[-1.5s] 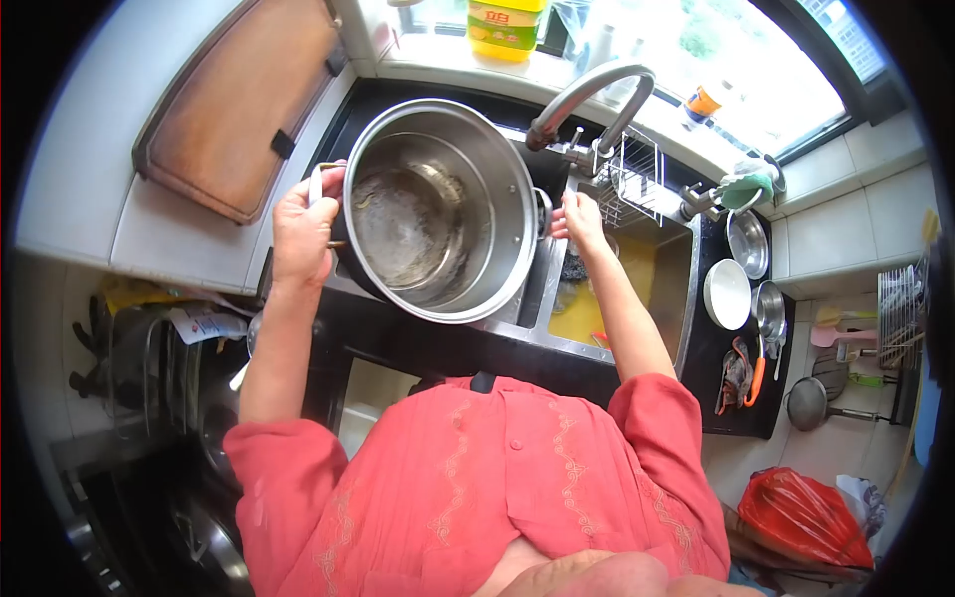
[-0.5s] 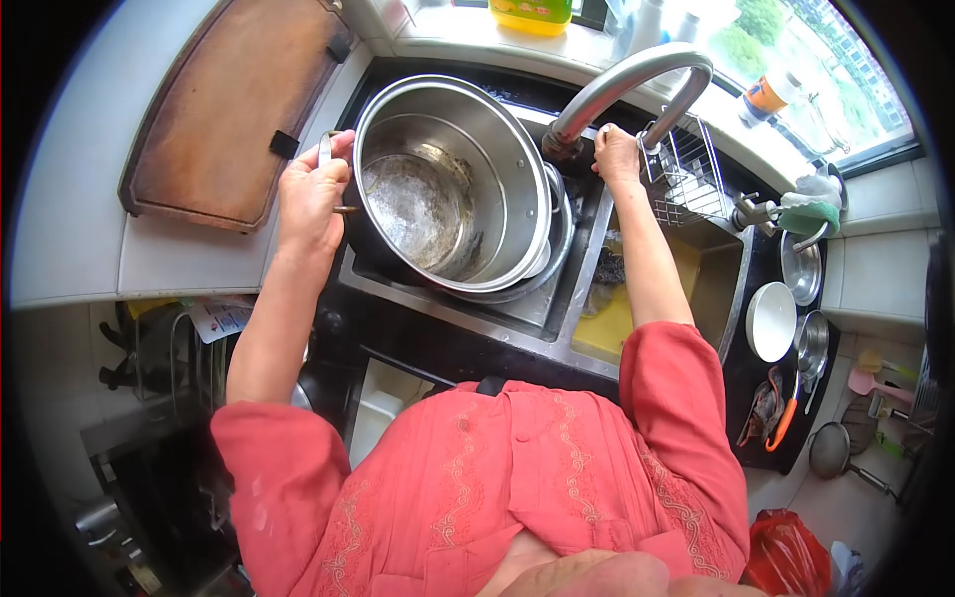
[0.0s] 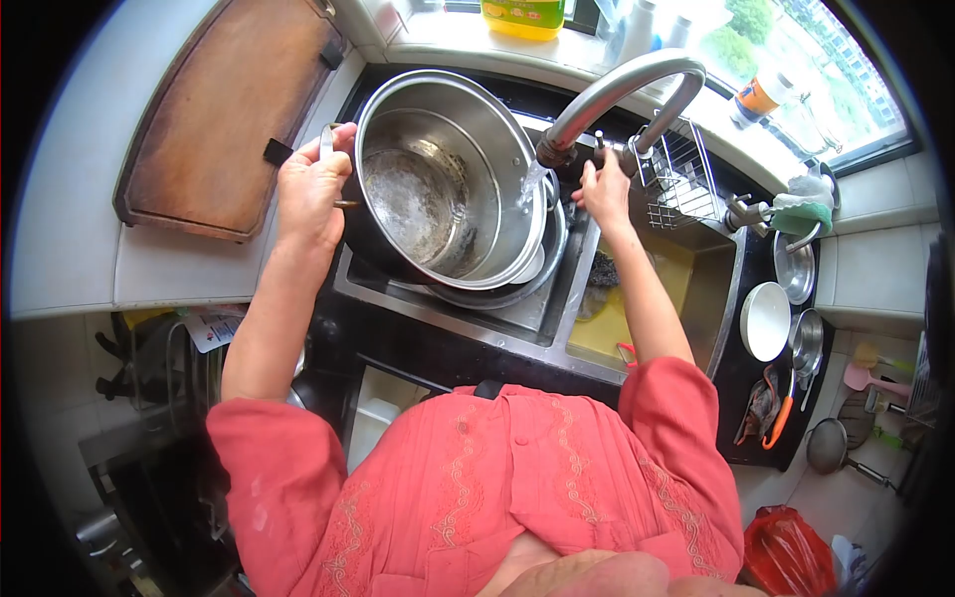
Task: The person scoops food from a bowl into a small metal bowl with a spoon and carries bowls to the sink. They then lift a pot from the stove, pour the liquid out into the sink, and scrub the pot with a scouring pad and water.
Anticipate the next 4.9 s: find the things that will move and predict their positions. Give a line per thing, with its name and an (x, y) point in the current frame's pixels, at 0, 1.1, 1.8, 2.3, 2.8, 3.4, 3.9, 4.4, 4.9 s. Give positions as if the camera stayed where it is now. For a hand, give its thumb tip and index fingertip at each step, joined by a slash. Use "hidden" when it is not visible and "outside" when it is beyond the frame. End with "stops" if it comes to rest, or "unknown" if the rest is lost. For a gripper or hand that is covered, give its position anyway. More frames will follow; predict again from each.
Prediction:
large steel pot: (446, 182) (543, 245) (613, 265) (540, 246) (487, 230) (450, 204) (500, 216) (502, 227) (483, 250)
left hand: (347, 159)/(354, 129) (434, 144)/(450, 144) (525, 169)/(537, 176) (407, 156)/(421, 155) (294, 189)/(328, 167) (271, 169)/(318, 148) (324, 160)/(357, 154) (346, 173)/(382, 165) (344, 219)/(373, 212)
right hand: (587, 163)/(601, 150) (714, 288)/(688, 284) (766, 352)/(759, 305) (701, 294)/(681, 283) (613, 230)/(605, 233) (543, 191)/(551, 190) (614, 199)/(621, 208) (605, 219)/(611, 221) (573, 219)/(581, 219)

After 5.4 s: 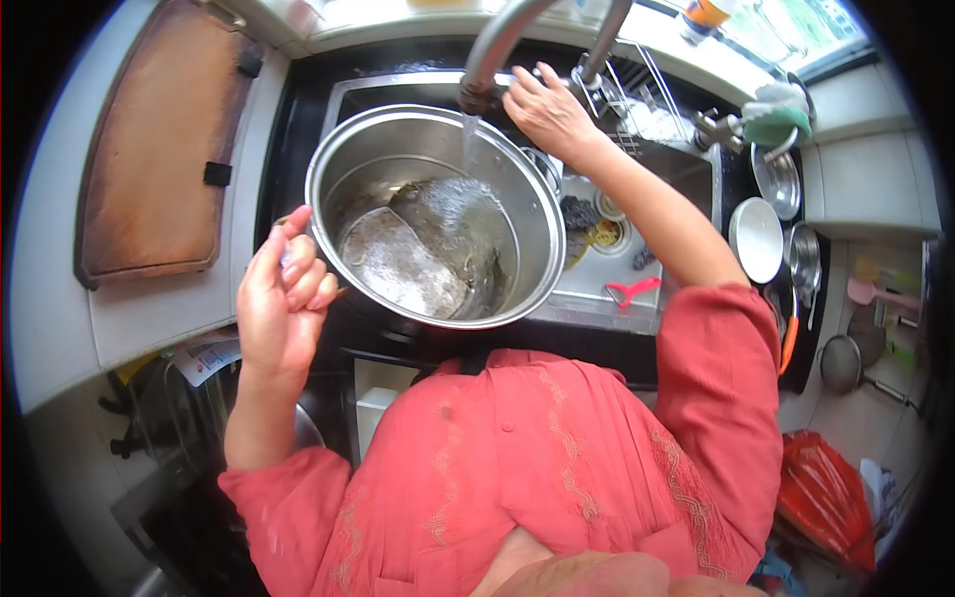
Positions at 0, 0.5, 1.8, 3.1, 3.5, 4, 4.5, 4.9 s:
large steel pot: (434, 219) (429, 225) (394, 332) (344, 378) (378, 349) (375, 352) (373, 348) (361, 359)
steel wool scouring pad: (643, 258) (643, 258) (586, 302) hidden (330, 344) (309, 287) (380, 400) (367, 254)
left hand: (278, 228)/(309, 210) (266, 250)/(294, 228) (307, 426)/(318, 415) (319, 424)/(316, 404) (320, 417)/(323, 409) (317, 416)/(322, 414) (319, 417)/(323, 403) (318, 417)/(320, 402)
right hand: (523, 110)/(518, 99) (555, 120)/(546, 102) (598, 306)/(604, 289) (431, 267)/(434, 266) (355, 333)/(347, 330) (324, 282)/(320, 271) (390, 390)/(385, 386) (389, 259)/(384, 254)

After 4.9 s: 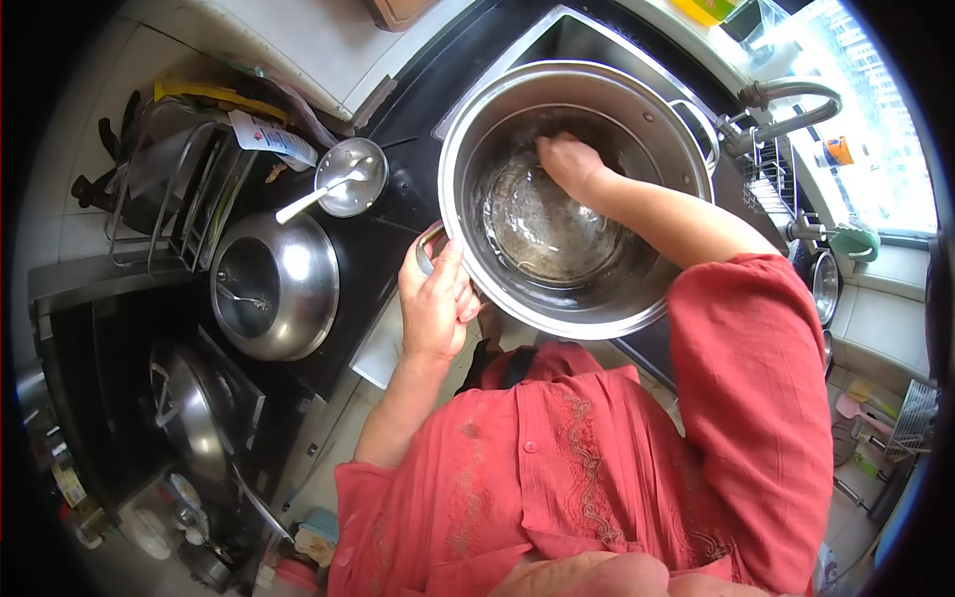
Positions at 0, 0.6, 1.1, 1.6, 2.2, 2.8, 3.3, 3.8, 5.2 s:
steel wool scouring pad: (546, 137) (481, 242) (446, 122) (534, 188) (537, 51) (559, 65) (605, 75) (682, 207) (626, 127)
right hand: (554, 157)/(551, 150) (491, 232)/(480, 224) (466, 129)/(472, 121) (560, 208)/(545, 198) (550, 92)/(540, 83) (576, 60)/(564, 50) (624, 70)/(621, 60) (709, 218)/(708, 213) (662, 147)/(662, 143)

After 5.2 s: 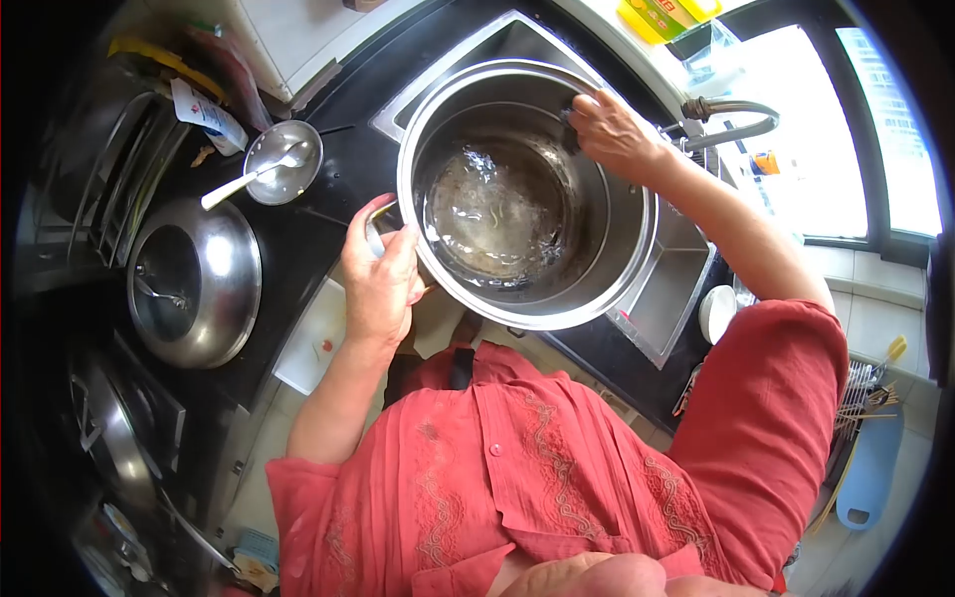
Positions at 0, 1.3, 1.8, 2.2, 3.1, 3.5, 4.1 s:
large steel pot: (527, 194) (533, 204) (544, 217) (543, 217) (547, 209) stops
steel wool scouring pad: (570, 128) (518, 159) (591, 174) (592, 181) (559, 151) (478, 137) (445, 192)
left hand: (410, 225)/(397, 201) (431, 223)/(419, 199) (439, 221)/(425, 195) (441, 223)/(426, 198) (442, 225)/(429, 200) (442, 236)/(431, 215) (443, 241)/(430, 215)
right hand: (603, 149)/(603, 145) (530, 175)/(520, 168) (623, 209)/(622, 203) (613, 205)/(610, 197) (549, 155)/(556, 152) (480, 163)/(481, 149) (443, 210)/(443, 201)

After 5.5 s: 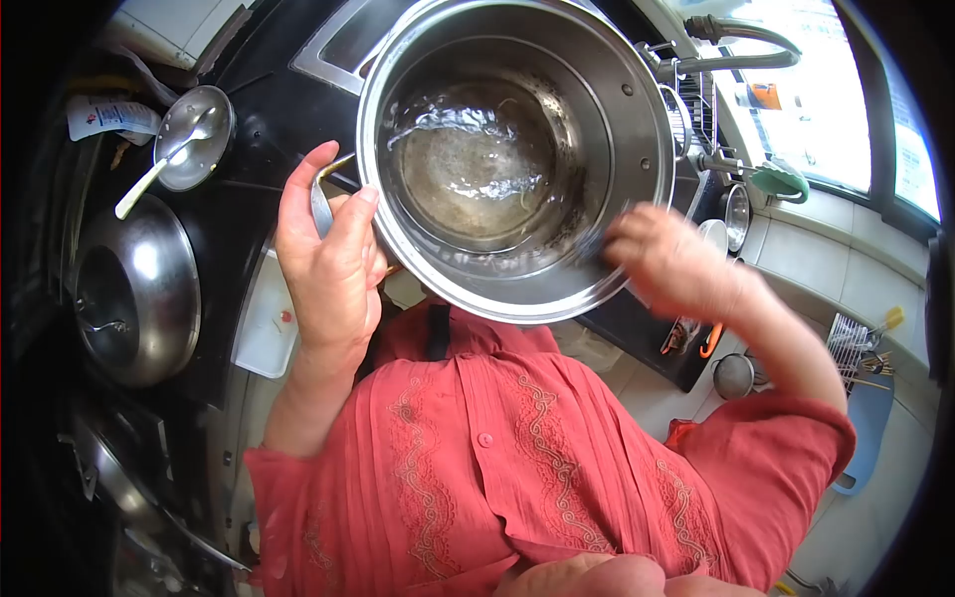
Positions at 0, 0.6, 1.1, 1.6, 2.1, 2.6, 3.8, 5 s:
large steel pot: hidden (532, 161) (537, 158) (539, 154) (536, 150) (542, 151) (532, 139) (633, 169)
steel wool scouring pad: (595, 245) (593, 255) (535, 260) (478, 267) (431, 189) (393, 128) (409, 198) (608, 247)
right hand: (644, 276)/(620, 258) (634, 284)/(624, 274) (439, 131)/(431, 123) (485, 269)/(478, 267) (439, 101)/(434, 92) (406, 161)/(398, 165) (436, 204)/(431, 197) (587, 281)/(613, 271)

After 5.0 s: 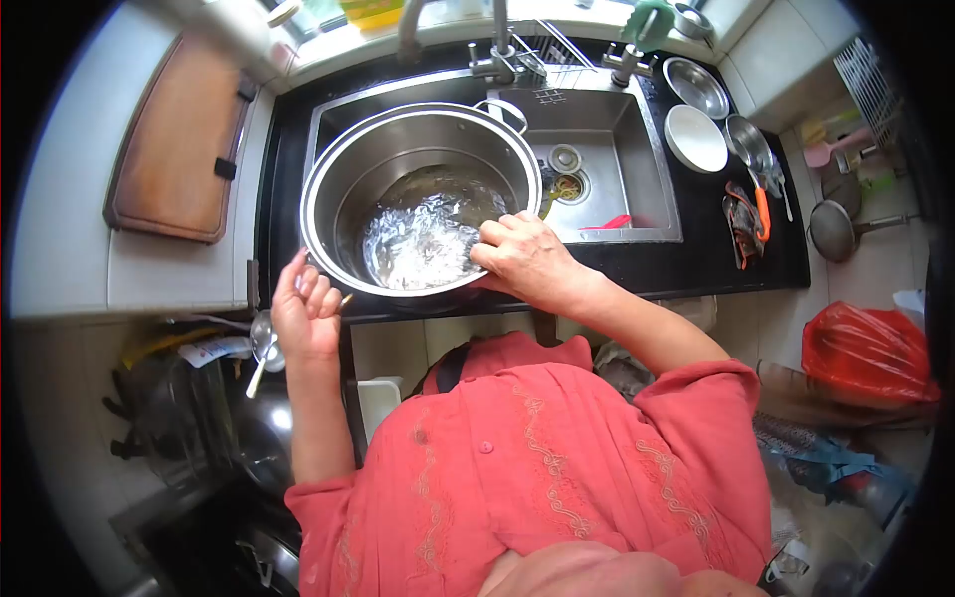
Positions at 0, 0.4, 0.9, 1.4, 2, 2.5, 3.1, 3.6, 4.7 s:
large steel pot: (421, 201) (507, 161) (583, 166) (617, 148) (530, 145) (388, 209) (374, 164) (339, 116) (350, 121)
steel wool scouring pad: (473, 251) (518, 248) hidden hidden (532, 234) (454, 256) (490, 134) (458, 76) (434, 119)
left hand: (297, 254)/(302, 254) (407, 102)/(425, 96) (649, 74)/(637, 79) (695, 83)/(682, 83) (469, 53)/(487, 55) (267, 256)/(277, 237) (263, 152)/(268, 164) (249, 107)/(257, 112) (280, 96)/(281, 108)
right hand: (482, 283)/(492, 262) (520, 274)/(533, 258) (584, 244)/(581, 242) (624, 228)/(598, 221) (531, 258)/(547, 241) (459, 294)/(478, 258) (488, 117)/(499, 128) (460, 55)/(470, 60) (446, 109)/(445, 114)

